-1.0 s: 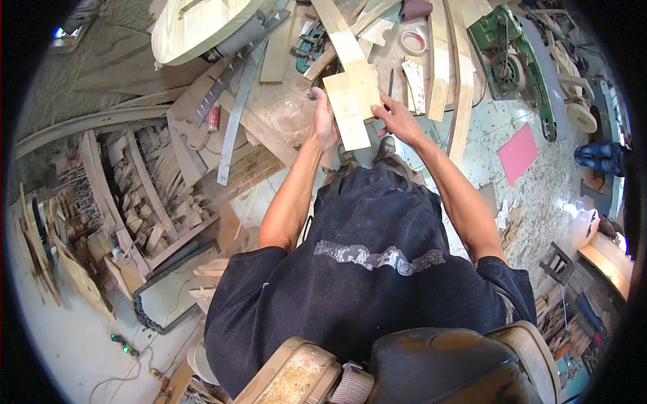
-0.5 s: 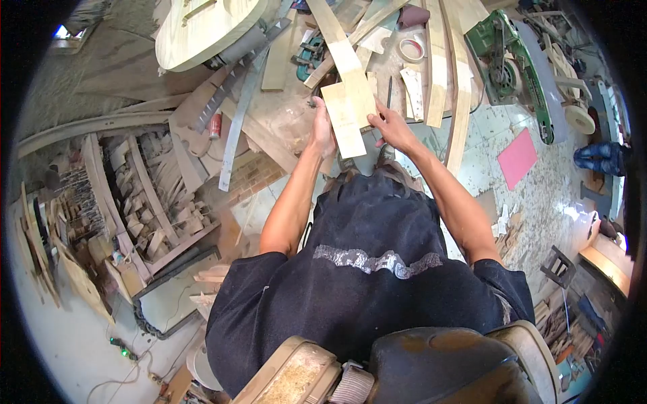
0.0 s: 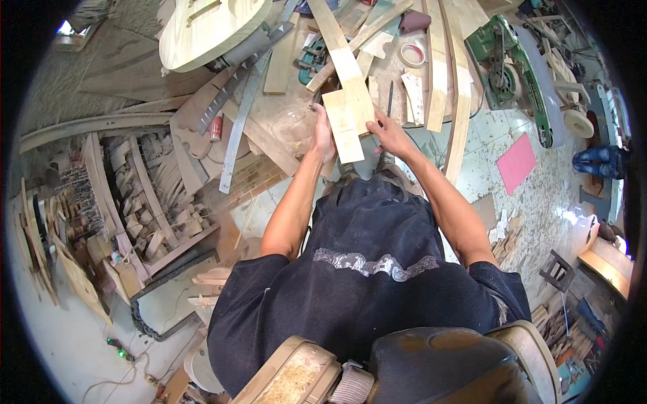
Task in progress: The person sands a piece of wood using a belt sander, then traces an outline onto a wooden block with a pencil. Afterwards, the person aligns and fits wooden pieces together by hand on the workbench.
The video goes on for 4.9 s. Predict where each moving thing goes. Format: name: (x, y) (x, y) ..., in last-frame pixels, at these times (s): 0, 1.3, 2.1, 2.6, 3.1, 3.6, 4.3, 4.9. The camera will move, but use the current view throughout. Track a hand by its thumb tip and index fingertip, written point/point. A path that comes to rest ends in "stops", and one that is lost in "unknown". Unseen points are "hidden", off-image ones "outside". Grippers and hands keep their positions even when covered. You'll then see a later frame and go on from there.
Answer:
short pale wooden block: (343, 126) (310, 134) (298, 142) (302, 134) stops
long wooden guitar neck blank: (341, 55) (321, 62) (317, 73) stops
short grey-brown wooden piece: (374, 92) (374, 92) (371, 99) (391, 106) (388, 102) (377, 120) (354, 127) (335, 126)
left hand: (315, 103)/(349, 102) (313, 119)/(315, 118) (303, 129)/(292, 128) (305, 125)/(293, 119) (303, 127)/(287, 120) (298, 130)/(291, 124) stops
right hand: (368, 124)/(370, 101) (337, 137)/(342, 111) (374, 114)/(381, 109) (402, 124)/(390, 118) (401, 122)/(389, 114) (392, 124)/(378, 112) (360, 112)/(367, 124) (342, 109)/(350, 122)

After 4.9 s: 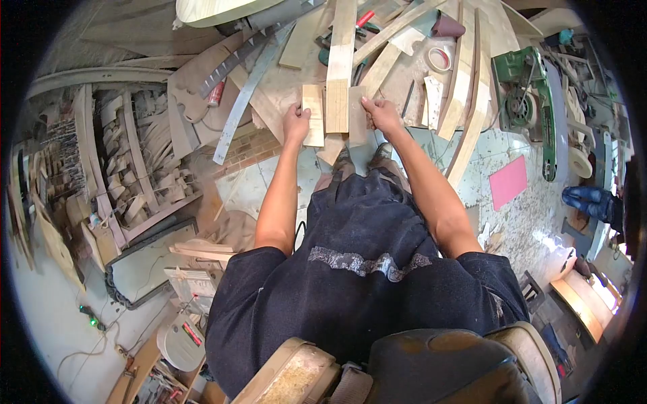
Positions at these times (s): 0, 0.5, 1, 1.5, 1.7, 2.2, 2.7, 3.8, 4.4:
short grey-brown wooden piece: (357, 116) (357, 117) (356, 115) (355, 115) (356, 116) (355, 117) (357, 117) (365, 185) (377, 196)
left hand: (308, 110)/(301, 103) (307, 110)/(301, 102) (308, 110)/(301, 103) (308, 110)/(301, 103) (308, 110)/(301, 103) (308, 110)/(300, 103) (308, 110)/(300, 103) (347, 166)/(341, 159) (350, 175)/(345, 168)
right hand: (361, 98)/(367, 113) (362, 99)/(369, 114) (361, 97)/(370, 112) (360, 98)/(365, 113) (360, 99)/(366, 115) (360, 98)/(367, 115) (362, 101)/(367, 114) (359, 157)/(356, 164) (372, 180)/(368, 182)

